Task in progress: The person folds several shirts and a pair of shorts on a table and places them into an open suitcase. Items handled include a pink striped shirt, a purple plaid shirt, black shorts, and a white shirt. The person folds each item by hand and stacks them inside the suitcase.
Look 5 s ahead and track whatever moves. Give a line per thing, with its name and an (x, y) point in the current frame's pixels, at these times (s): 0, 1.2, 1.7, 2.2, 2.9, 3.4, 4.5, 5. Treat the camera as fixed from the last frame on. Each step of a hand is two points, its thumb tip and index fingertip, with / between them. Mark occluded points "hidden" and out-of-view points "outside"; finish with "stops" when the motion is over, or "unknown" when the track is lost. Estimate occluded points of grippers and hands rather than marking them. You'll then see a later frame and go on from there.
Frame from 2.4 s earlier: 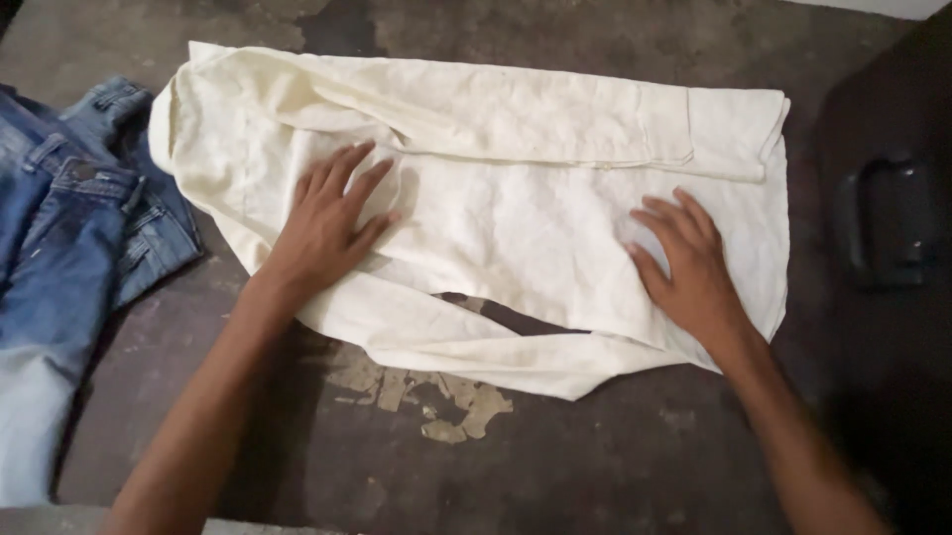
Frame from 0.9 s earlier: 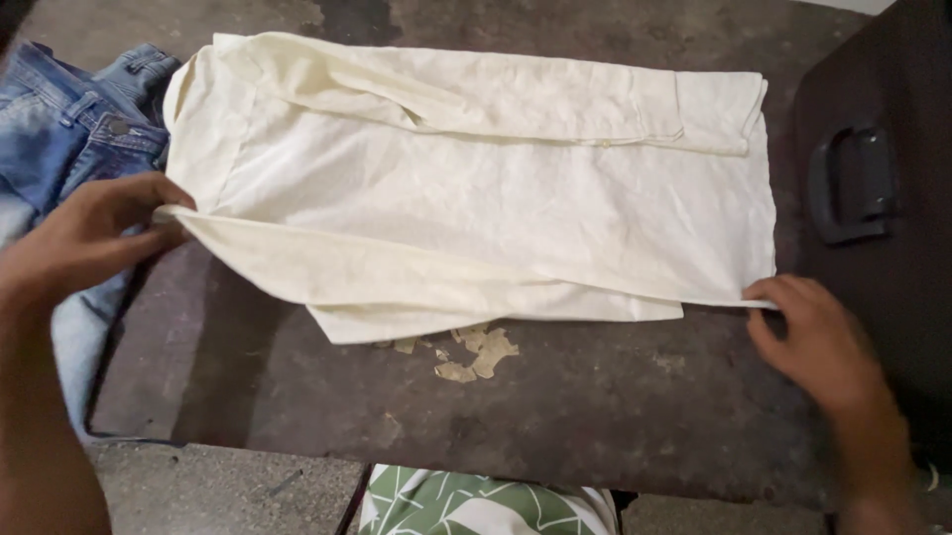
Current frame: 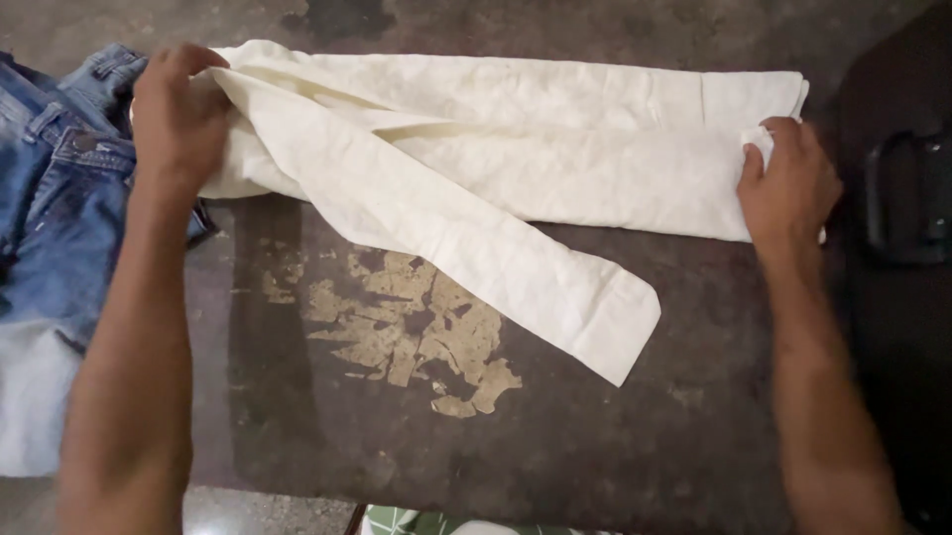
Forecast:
white long-sleeved shirt: (483, 156) (458, 158) (451, 147) (460, 131) (473, 146) (476, 142) (472, 139) (478, 143)
left hand: (218, 98)/(212, 73) (217, 146)/(208, 113) (270, 140)/(251, 133) (372, 92)/(348, 46) (351, 159)/(328, 118) (255, 146)/(252, 131) (446, 149)/(422, 86) (373, 129)/(336, 78)
right hand: (755, 145)/(771, 130) outside outside outside (706, 169)/(715, 130) (739, 194)/(715, 173) (492, 177)/(490, 122) (559, 169)/(574, 116)

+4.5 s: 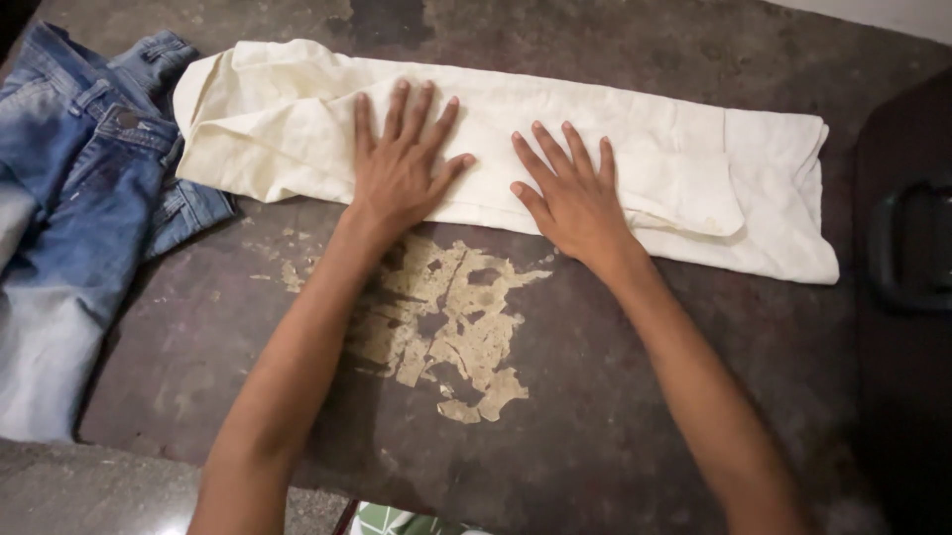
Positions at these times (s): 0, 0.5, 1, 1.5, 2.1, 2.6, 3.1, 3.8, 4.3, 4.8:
white long-sleeved shirt: (498, 152) (503, 157) (516, 160) (497, 159) (498, 160) (490, 155) (477, 153) (434, 150) (451, 157) (586, 195)
left hand: (473, 158)/(455, 98) (405, 133)/(374, 82) (393, 125)/(396, 64) (672, 218)/(690, 170) (671, 222)/(683, 179) (670, 222)/(681, 178) (663, 218)/(678, 180) (589, 133)/(581, 99) (614, 159)/(652, 99) (772, 143)/(778, 150)
right hand: (515, 189)/(518, 137) (579, 188)/(597, 139) (665, 197)/(695, 155) (686, 200)/(713, 157) (724, 193)/(821, 180) (735, 195)/(824, 168) (739, 165)/(814, 110) (661, 140)/(704, 96) (691, 166)/(688, 162) (836, 173)/(853, 147)

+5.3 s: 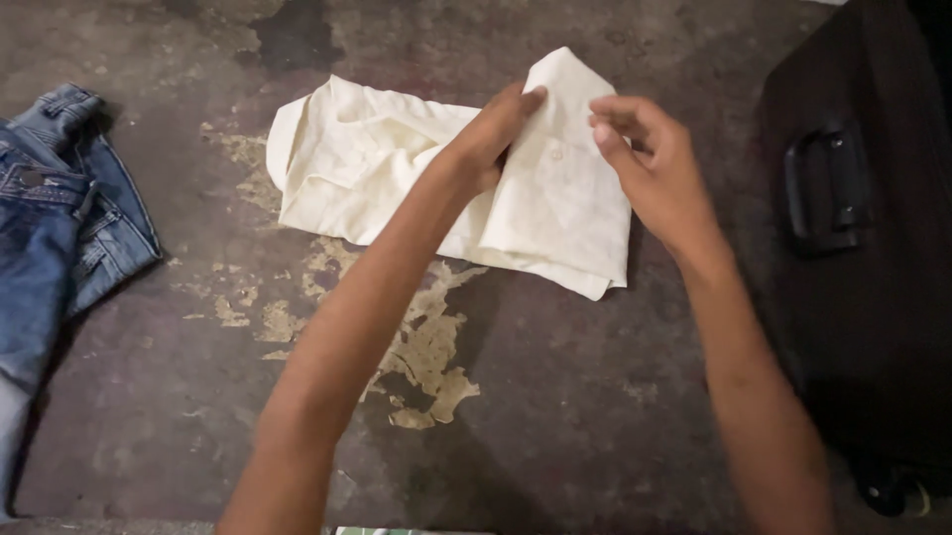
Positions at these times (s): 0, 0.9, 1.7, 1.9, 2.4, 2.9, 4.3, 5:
white long-sleeved shirt: (483, 186) (588, 206) (478, 186) (488, 188) (485, 187) (519, 193) (517, 202) (579, 57)
left hand: (542, 93)/(558, 93) (595, 122)/(603, 147) (459, 148)/(454, 90) (494, 157)/(490, 114) (474, 139)/(460, 98) (514, 162)/(492, 113) (469, 170)/(461, 120) (473, 89)/(494, 77)
right hand: (597, 132)/(595, 104) (639, 138)/(689, 46) (465, 195)/(484, 136) (471, 207)/(493, 139) (463, 232)/(499, 144) (550, 142)/(563, 88) (558, 182)/(578, 124) (650, 144)/(657, 113)

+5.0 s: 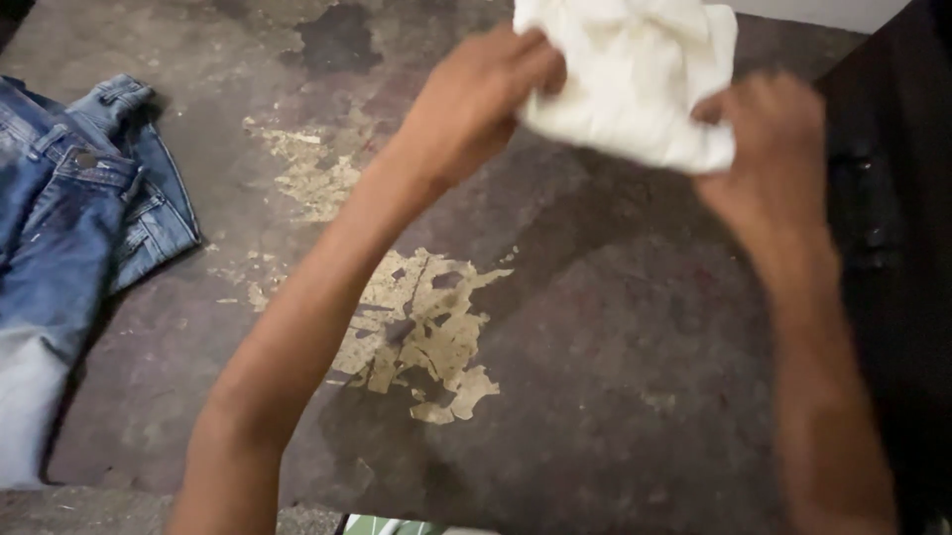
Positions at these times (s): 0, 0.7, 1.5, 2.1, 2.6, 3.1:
white long-sleeved shirt: (628, 77) (582, 190) (576, 189) (580, 195) (588, 200) (608, 192)
left hand: (522, 103)/(545, 93) (581, 183)/(577, 120) (543, 154)/(499, 117) (549, 145)/(480, 95) (553, 140)/(557, 138) (539, 111)/(567, 128)
right hand: (691, 164)/(702, 135) (596, 186)/(616, 137) (622, 177)/(685, 149) (636, 188)/(703, 137) (668, 172)/(684, 150) (690, 151)/(688, 133)

